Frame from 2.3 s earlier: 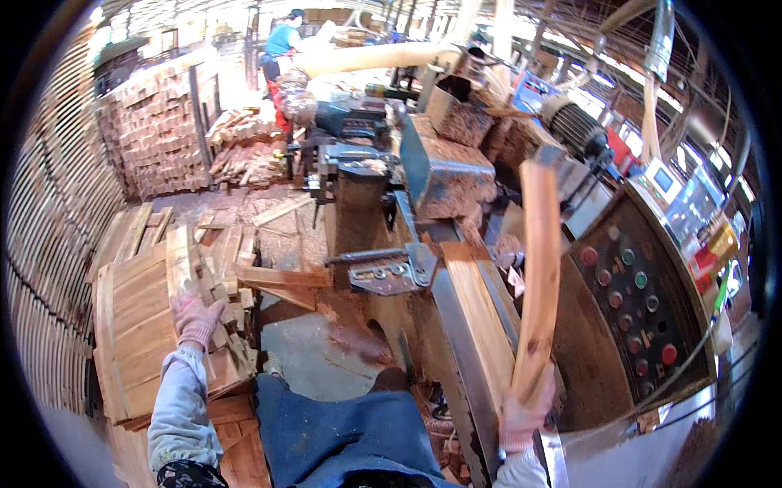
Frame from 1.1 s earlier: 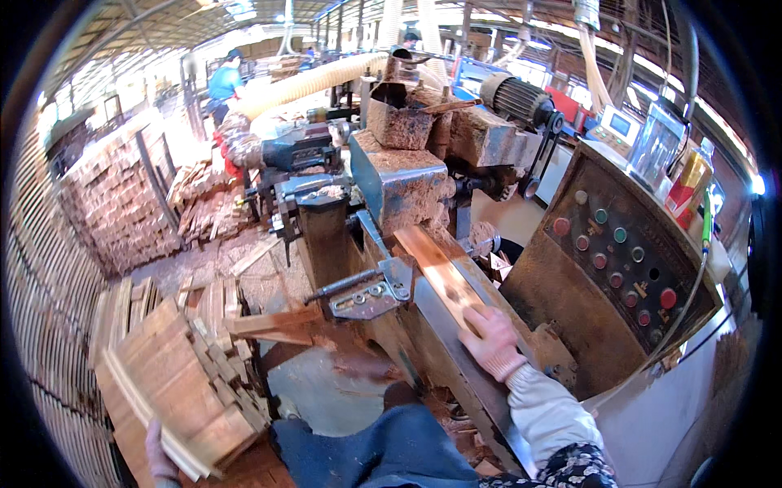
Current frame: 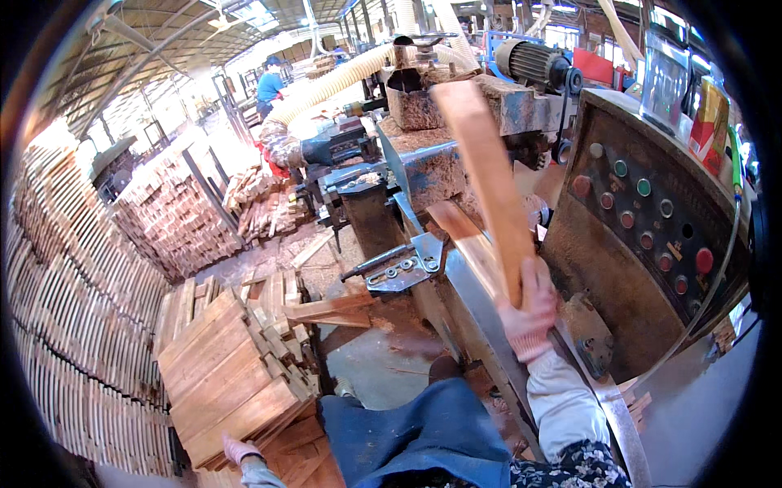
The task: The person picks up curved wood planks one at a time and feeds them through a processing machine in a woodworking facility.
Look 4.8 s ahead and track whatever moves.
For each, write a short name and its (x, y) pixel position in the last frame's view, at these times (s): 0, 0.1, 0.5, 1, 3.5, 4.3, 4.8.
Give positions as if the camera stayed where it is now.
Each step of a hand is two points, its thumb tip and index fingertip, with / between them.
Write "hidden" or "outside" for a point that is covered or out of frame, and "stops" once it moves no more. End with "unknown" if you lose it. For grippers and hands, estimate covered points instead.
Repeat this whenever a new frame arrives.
wood plank: (469, 251) (457, 227) (457, 227) hidden hidden hidden hidden
wood plank: (489, 189) (448, 194) (511, 325) (479, 247) hidden hidden hidden
wood plank: (241, 423) (239, 419) (225, 407) (243, 384) hidden hidden hidden
wood plank: hidden hidden hidden hidden (346, 324) (470, 244) hidden
wood plank: hidden hidden hidden hidden (354, 314) (489, 192) (498, 277)
left hand: (222, 431)/(227, 438) (218, 428)/(223, 432) (206, 413)/(214, 410) (225, 392)/(231, 385) (359, 333)/(374, 321) unknown
right hand: (503, 305)/(529, 265) (484, 293)/(503, 252) (545, 416)/(555, 380) (495, 305)/(494, 285) (443, 359)/(434, 314) (504, 299)/(537, 265) (520, 384)/(553, 345)

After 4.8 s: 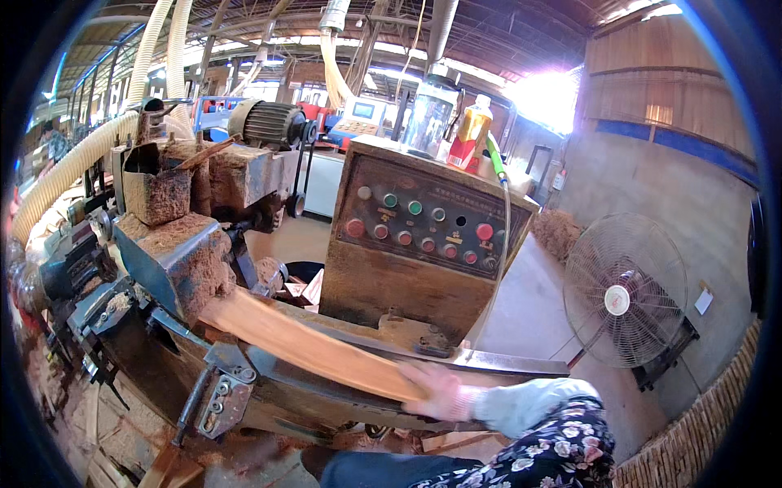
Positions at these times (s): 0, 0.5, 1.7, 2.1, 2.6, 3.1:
wood plank: (312, 348) (284, 338) hidden hidden hidden hidden
wood plank: hidden hidden (272, 324) (240, 318) hidden hidden
wood plank: hidden hidden (262, 238) (321, 331) (282, 346) (256, 355)
right hand: (406, 408)/(401, 365) (330, 381)/(318, 358) (319, 328)/(324, 290) (416, 374)/(405, 348) (353, 359)/(343, 343) (343, 429)/(298, 421)

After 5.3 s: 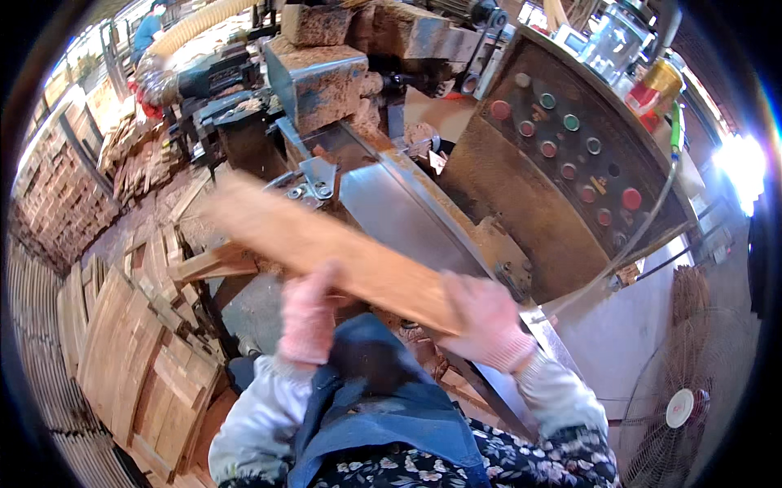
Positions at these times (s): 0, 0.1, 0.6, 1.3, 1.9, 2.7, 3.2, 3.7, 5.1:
wood plank: (336, 264) (401, 272) (388, 192) (344, 142) hidden hidden hidden hidden hidden
wood plank: (338, 250) (409, 261) (423, 108) (426, 248) (321, 182) hidden hidden hidden hidden
wood plank: hidden hidden (139, 381) (144, 359) (213, 301) (414, 203) (377, 158) hidden hidden
wood plank: hidden hidden (127, 363) (132, 351) (194, 297) (469, 177) (415, 157) (410, 202) hidden
wood plank: hidden hidden hidden (99, 333) (99, 333) (104, 324) (137, 341) (134, 347) (411, 228)
wood plank: hidden hidden hidden (107, 345) (107, 345) (114, 334) (129, 331) (141, 342) (445, 204)
wood plank: hidden hidden hidden (166, 353) (166, 353) (166, 353) (166, 353) (166, 353) (140, 315)
left hand: (291, 276)/(299, 263) (360, 271)/(355, 258) (146, 392)/(143, 389) (124, 358)/(130, 364) (198, 295)/(194, 292) (115, 300)/(101, 303) (140, 351)/(117, 332) (149, 365)/(134, 356) (185, 326)/(148, 323)
right hand: (436, 345)/(441, 281) (477, 363)/(496, 309) (433, 234)/(471, 197) (494, 336)/(495, 316) (336, 310)/(297, 255) (495, 282)/(515, 241) (450, 257)/(460, 213) (457, 277)/(453, 251) (475, 309)/(502, 266)

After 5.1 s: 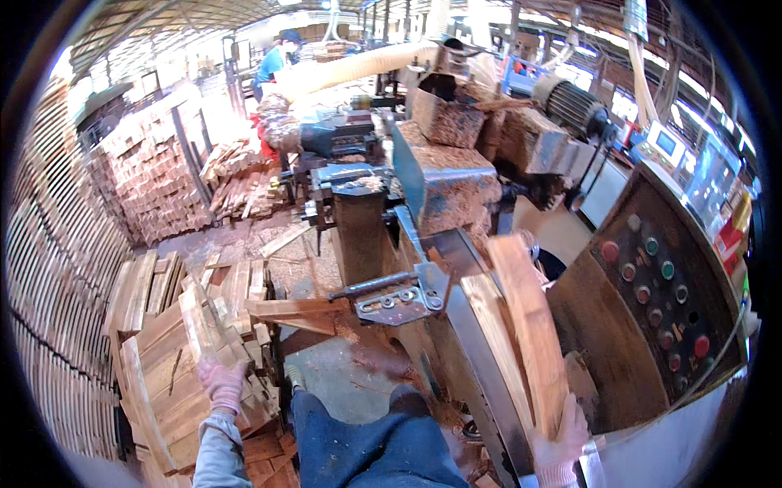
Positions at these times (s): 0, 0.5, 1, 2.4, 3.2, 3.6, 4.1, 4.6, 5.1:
wood plank: (499, 348) (475, 278) hidden hidden hidden hidden hidden hidden hidden
wood plank: (534, 329) (496, 251) (499, 312) hidden hidden hidden hidden hidden hidden
wood plank: (208, 339) (170, 347) (145, 384) (503, 224) (509, 333) (489, 291) (489, 291) hidden hidden
wood plank: (143, 405) (143, 405) (138, 394) (475, 298) hidden hidden hidden hidden hidden
wood plank: hidden hidden hidden (199, 431) (204, 405) (338, 362) (514, 373) (471, 273) (459, 246)
wood plank: hidden hidden hidden (187, 410) (202, 392) (345, 355) (568, 368) (490, 231) (515, 364)
wood plank: hidden hidden hidden hidden hidden hidden (195, 391) (188, 377) (185, 369)
wood plank: hidden hidden hidden hidden hidden hidden (185, 374) (180, 359) (177, 356)
left hand: (250, 366)/(213, 348) (190, 384)/(162, 375) (167, 415)/(146, 416) (186, 432)/(197, 432) (183, 405)/(192, 402) (323, 366)/(330, 348) (258, 363)/(261, 359) (176, 377)/(183, 376) (179, 367)/(181, 364)
right hand: (535, 431)/(570, 395) (522, 363)/(541, 329) (536, 428)/(545, 403) (499, 344)/(536, 308) (521, 413)/(527, 394) (452, 402)/(458, 348) (544, 461)/(579, 427) (496, 337)/(528, 302) (531, 457)/(541, 437)

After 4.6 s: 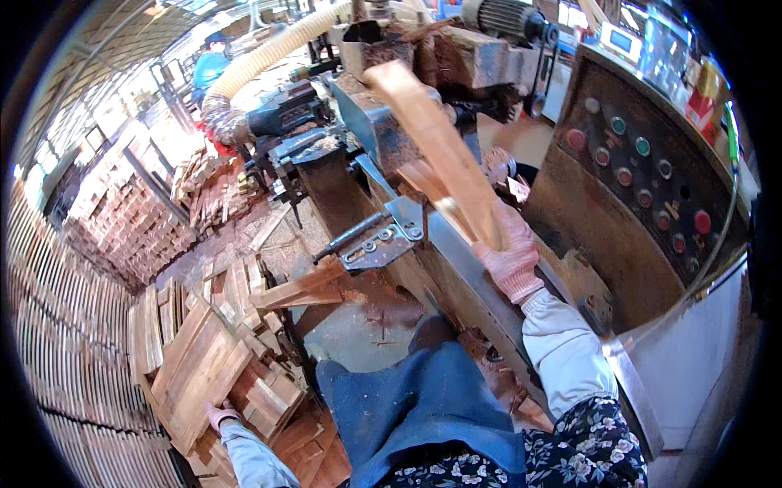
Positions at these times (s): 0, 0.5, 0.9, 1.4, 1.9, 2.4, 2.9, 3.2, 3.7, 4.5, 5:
wood plank: (437, 199) (417, 176) hidden hidden hidden hidden hidden hidden hidden hidden hidden
wood plank: (442, 152) (506, 275) (451, 210) (402, 191) hidden hidden hidden hidden hidden hidden hidden
wood plank: (213, 396) (207, 389) (242, 365) (500, 297) (476, 218) (448, 189) hidden hidden hidden hidden hidden
wood plank: (199, 382) (195, 380) (235, 352) (502, 289) (496, 161) (493, 226) (458, 225) (435, 224) (435, 224) hidden hidden
wood plank: hidden hidden (174, 351) (174, 351) (176, 353) (213, 364) (231, 390) (310, 294) (509, 299) (403, 180) hidden
wood plank: hidden hidden (186, 363) (186, 363) (191, 368) (206, 359) (235, 382) (294, 304) (543, 289) (477, 237) (464, 227)
wood plank: hidden hidden hidden (235, 377) (235, 377) (235, 377) (235, 377) (235, 377) (225, 359) (219, 347) (240, 351)
wood plank: hidden hidden hidden (193, 426) (193, 426) (193, 426) (193, 426) (193, 426) (193, 426) (213, 389) (230, 362)
left hand: (202, 401)/(208, 397) (201, 390)/(203, 387) (225, 370)/(232, 364) (433, 311)/(412, 278) (195, 339)/(174, 338) (225, 385)/(196, 362) (251, 382)/(235, 373) (328, 273)/(310, 262) (227, 364)/(221, 365) (253, 374)/(221, 380) (244, 371)/(233, 365)
right hand: (482, 255)/(503, 211) (555, 368)/(557, 345) (481, 260)/(481, 242) (565, 388)/(579, 338) (537, 268)/(559, 233) (545, 328)/(564, 289) (518, 283)/(514, 257) (462, 312)/(444, 260) (581, 393)/(602, 347) (534, 353)/(554, 307) (517, 300)/(518, 272)

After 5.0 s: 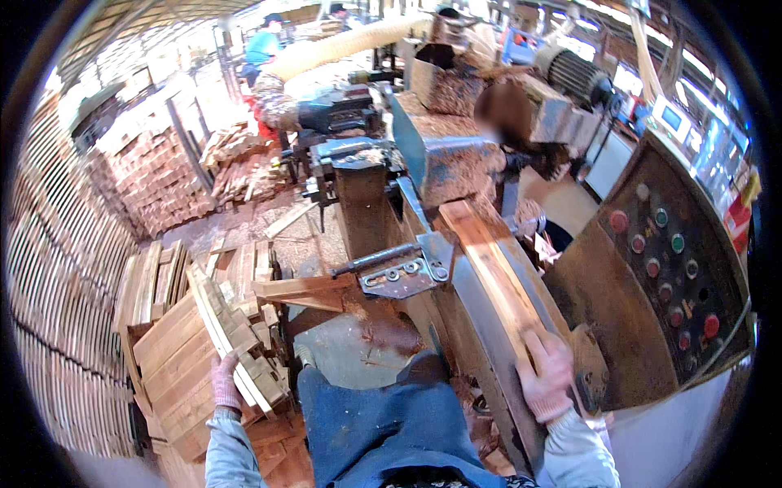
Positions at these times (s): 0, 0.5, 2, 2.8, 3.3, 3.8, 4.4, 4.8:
wood plank: (494, 278) (467, 242) hidden hidden hidden hidden hidden hidden
wood plank: (235, 334) (416, 288) (501, 296) (459, 224) hidden hidden hidden hidden
wood plank: (222, 342) (408, 294) (450, 207) hidden hidden hidden hidden hidden
wood plank: hidden (231, 432) (212, 401) (509, 353) (456, 263) hidden hidden hidden
wood plank: hidden (217, 416) (200, 380) (523, 348) (494, 230) (495, 301) (473, 250) (430, 248)
wood plank: hidden hidden hidden (206, 383) (211, 376) (195, 362) (199, 349) (249, 343)
left hand: (234, 354)/(224, 345) (456, 375)/(442, 336) (192, 401)/(200, 406) (453, 353)/(447, 335) (202, 378)/(210, 375) (197, 375)/(194, 374) (190, 355)/(195, 358) (381, 334)/(381, 322)
right hand: (522, 359)/(531, 332) (478, 416)/(501, 354) (533, 386)/(538, 366) (540, 446)/(571, 407) (521, 338)/(551, 297) (543, 408)/(559, 368) (514, 304)/(512, 278) (455, 399)/(452, 336)

